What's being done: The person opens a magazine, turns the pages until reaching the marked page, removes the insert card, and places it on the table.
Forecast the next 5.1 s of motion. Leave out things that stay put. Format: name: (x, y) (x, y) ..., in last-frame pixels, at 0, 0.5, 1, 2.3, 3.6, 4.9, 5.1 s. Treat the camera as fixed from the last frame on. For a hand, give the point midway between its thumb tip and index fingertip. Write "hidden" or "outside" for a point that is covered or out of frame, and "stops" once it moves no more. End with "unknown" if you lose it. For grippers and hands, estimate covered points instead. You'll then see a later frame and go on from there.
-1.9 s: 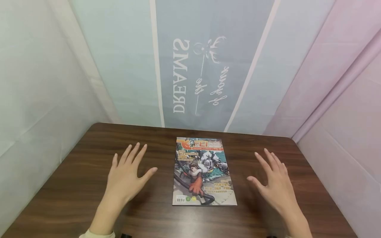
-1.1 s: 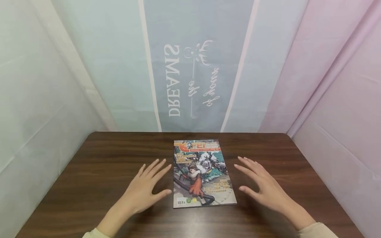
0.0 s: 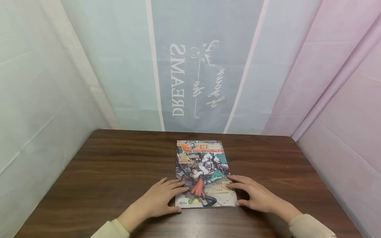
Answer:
illustrated magazine: (203, 173) (204, 172) (204, 172) (202, 172) (180, 172) stops
left hand: (188, 202) (195, 201) (223, 192) (191, 174) (130, 184) (123, 201) (123, 202)
right hand: (234, 198) (233, 194) (232, 186) (234, 186) (234, 198) (234, 196) (234, 193)

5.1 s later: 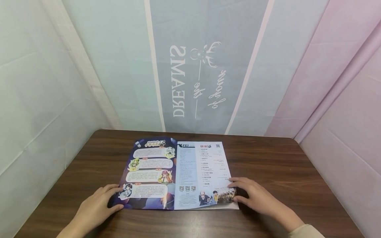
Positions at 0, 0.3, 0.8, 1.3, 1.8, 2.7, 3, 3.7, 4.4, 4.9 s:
left hand: (124, 201) (129, 200) (160, 185) (200, 184) (212, 178) (175, 170) (160, 172) (135, 180) (126, 194) (123, 200)
right hand: (234, 195) (233, 189) (228, 182) (220, 176) (216, 172) (224, 181) (229, 185) (233, 197) (235, 200) (235, 201)

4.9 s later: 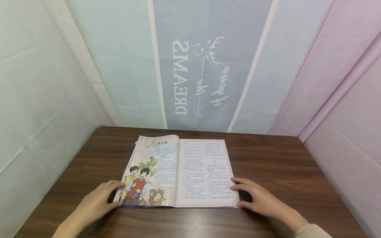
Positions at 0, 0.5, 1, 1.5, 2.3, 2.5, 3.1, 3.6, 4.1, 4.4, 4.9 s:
left hand: (124, 198) (124, 199) (130, 194) (153, 194) (196, 186) (205, 183) (207, 176) (183, 169) (159, 169) (146, 172) (132, 181)
right hand: (238, 199) (236, 197) (236, 191) (232, 184) (222, 177) (219, 174) (216, 171) (225, 176) (230, 184) (232, 188) (235, 193)

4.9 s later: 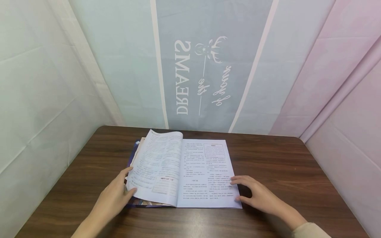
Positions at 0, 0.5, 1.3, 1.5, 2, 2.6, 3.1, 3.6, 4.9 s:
left hand: (134, 181) (131, 194) (131, 196) (131, 196) (141, 187) (172, 183) (201, 185) (209, 179) (170, 168)
right hand: (237, 194) (236, 197) (234, 196) (234, 193) (233, 185) (230, 179) (221, 174) (215, 171) (226, 174)

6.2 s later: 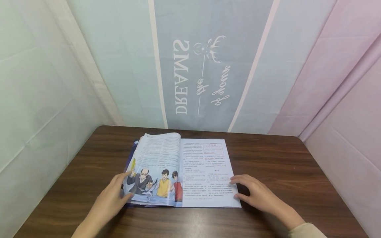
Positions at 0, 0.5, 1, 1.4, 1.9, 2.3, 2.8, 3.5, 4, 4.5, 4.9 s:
left hand: (133, 186) (132, 193) (130, 194) (130, 194) (134, 193) (150, 188) (176, 185) (199, 179) (203, 176) (194, 170) (173, 169)
right hand: (236, 193) (236, 196) (236, 197) (235, 196) (234, 191) (231, 184) (226, 176) (213, 170) (210, 169) (213, 164) (219, 173)

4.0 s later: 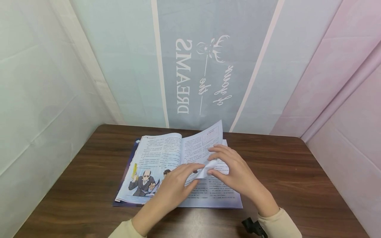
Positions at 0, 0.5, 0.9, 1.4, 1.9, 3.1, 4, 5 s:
left hand: (205, 175) (196, 169) (175, 168) (153, 170) (136, 173) (131, 192) (135, 190) (186, 182)
right hand: (212, 169) (215, 164) (221, 173) (229, 181) (234, 190) (237, 197) (233, 186) (217, 173)

